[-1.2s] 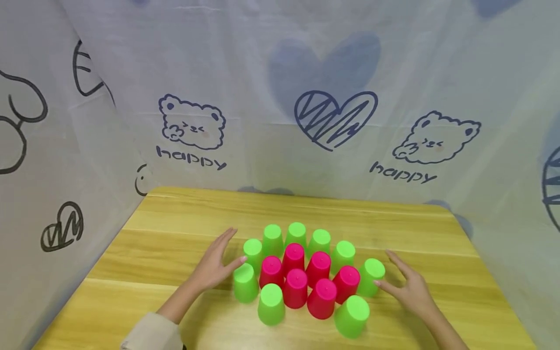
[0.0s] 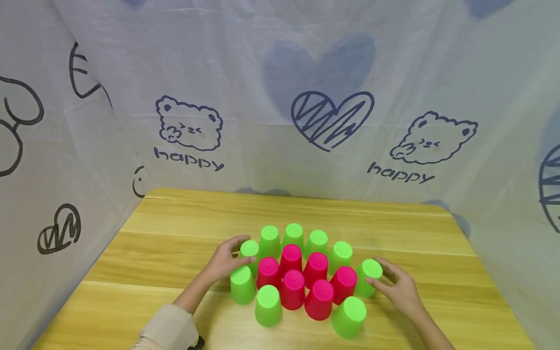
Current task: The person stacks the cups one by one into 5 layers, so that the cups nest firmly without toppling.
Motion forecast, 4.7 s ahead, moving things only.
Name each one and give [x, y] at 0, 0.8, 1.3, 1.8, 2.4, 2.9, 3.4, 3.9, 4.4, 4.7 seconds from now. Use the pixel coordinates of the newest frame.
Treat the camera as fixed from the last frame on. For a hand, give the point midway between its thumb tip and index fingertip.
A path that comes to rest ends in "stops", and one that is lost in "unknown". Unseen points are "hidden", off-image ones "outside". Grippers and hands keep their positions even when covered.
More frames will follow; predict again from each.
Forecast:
green plastic cup: [250, 256] [251, 253] [246, 249] [245, 241] [246, 231] [251, 223] [258, 221] [266, 215] [275, 218] [278, 219]
left hand: [253, 244] [254, 243] [248, 237] [246, 228] [247, 218] [253, 210] [259, 209] [267, 205] [277, 209] [279, 211]

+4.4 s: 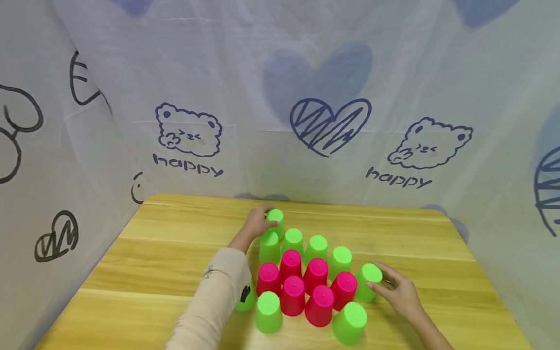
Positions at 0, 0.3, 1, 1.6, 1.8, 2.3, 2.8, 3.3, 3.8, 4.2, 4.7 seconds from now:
green plastic cup: [368, 282] [368, 282] [368, 281] [374, 270] [374, 266] [375, 253] [369, 240] [353, 228] [333, 222] [324, 216] [310, 215]
left hand: [276, 214] [279, 216] [273, 212] [267, 216] [266, 220] [267, 230] [268, 236] stops
right hand: [362, 268] [363, 268] [363, 267] [370, 255] [370, 251] [371, 238] [365, 226] [351, 215] [332, 210] [323, 204] [308, 203]

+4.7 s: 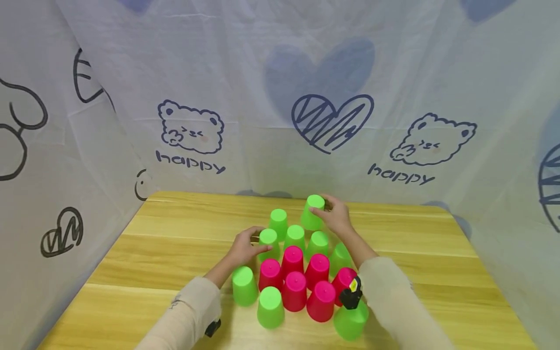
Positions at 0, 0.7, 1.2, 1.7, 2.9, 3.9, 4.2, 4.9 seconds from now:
green plastic cup: [312, 212] [303, 218] [301, 221] stops
green plastic cup: [270, 244] [270, 244] [270, 244] [270, 244] [267, 242] [269, 223] [273, 219] [288, 207]
left hand: [268, 235] [269, 236] [268, 235] [268, 235] [266, 231] [266, 212] [270, 209] [284, 196]
right hand: [310, 200] [300, 208] [299, 212] [297, 212] [310, 210] [331, 231] [339, 237] [339, 245]

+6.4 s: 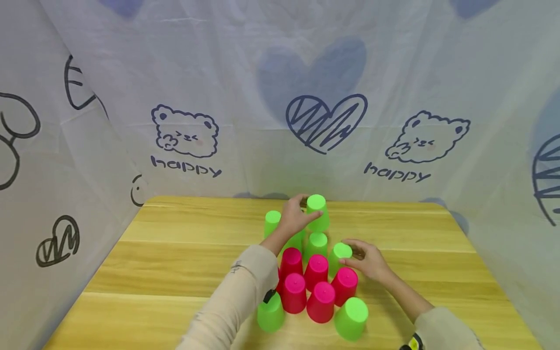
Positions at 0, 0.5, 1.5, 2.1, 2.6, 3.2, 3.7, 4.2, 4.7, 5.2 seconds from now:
green plastic cup: [317, 213] [319, 216] [319, 223] [322, 224] [317, 224] stops
green plastic cup: [340, 257] [340, 257] [340, 257] [340, 257] [341, 257] [341, 247] [341, 238] [340, 235] [339, 233] [338, 231]
left hand: [314, 203] [317, 208] [311, 218] [309, 216] [306, 210] [285, 216] [269, 230] [256, 248] [250, 261] [248, 267]
right hand: [336, 247] [336, 247] [336, 248] [336, 247] [338, 247] [338, 235] [339, 226] [338, 222] [336, 221] [335, 218]

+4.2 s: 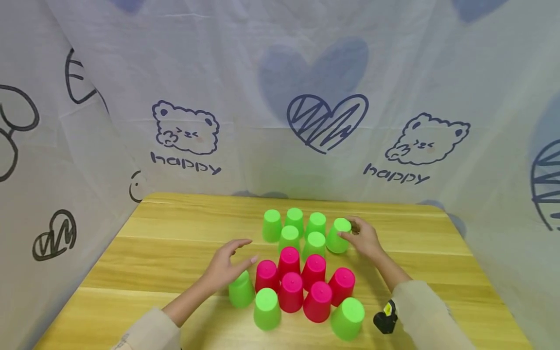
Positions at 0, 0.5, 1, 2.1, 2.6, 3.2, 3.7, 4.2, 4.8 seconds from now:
left hand: [254, 246] [247, 259] [245, 265] [244, 275] [244, 275] [243, 274] [243, 273] stops
right hand: [337, 222] [334, 221] [334, 218] [336, 215] [339, 211] [330, 220] [319, 232] [314, 236] [318, 235]

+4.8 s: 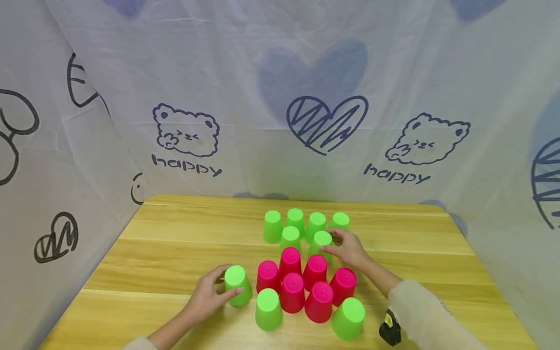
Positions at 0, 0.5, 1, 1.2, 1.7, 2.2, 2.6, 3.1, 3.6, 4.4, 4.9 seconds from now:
green plastic cup: [237, 285] [237, 281] [233, 273] [232, 271] [231, 262] [229, 254] [230, 246] [234, 232] [234, 228] [245, 220] [251, 215]
green plastic cup: [320, 246] [331, 247] [344, 246] [349, 246] [361, 242] [364, 237] [363, 233] stops
left hand: [241, 273] [240, 268] [236, 261] [235, 259] [232, 250] [231, 242] [232, 235] [235, 222] [236, 218] [247, 211] [253, 204]
right hand: [319, 236] [330, 235] [343, 233] [347, 233] [359, 230] [362, 225] [360, 221] [358, 219] [358, 220] [362, 214] [355, 214]

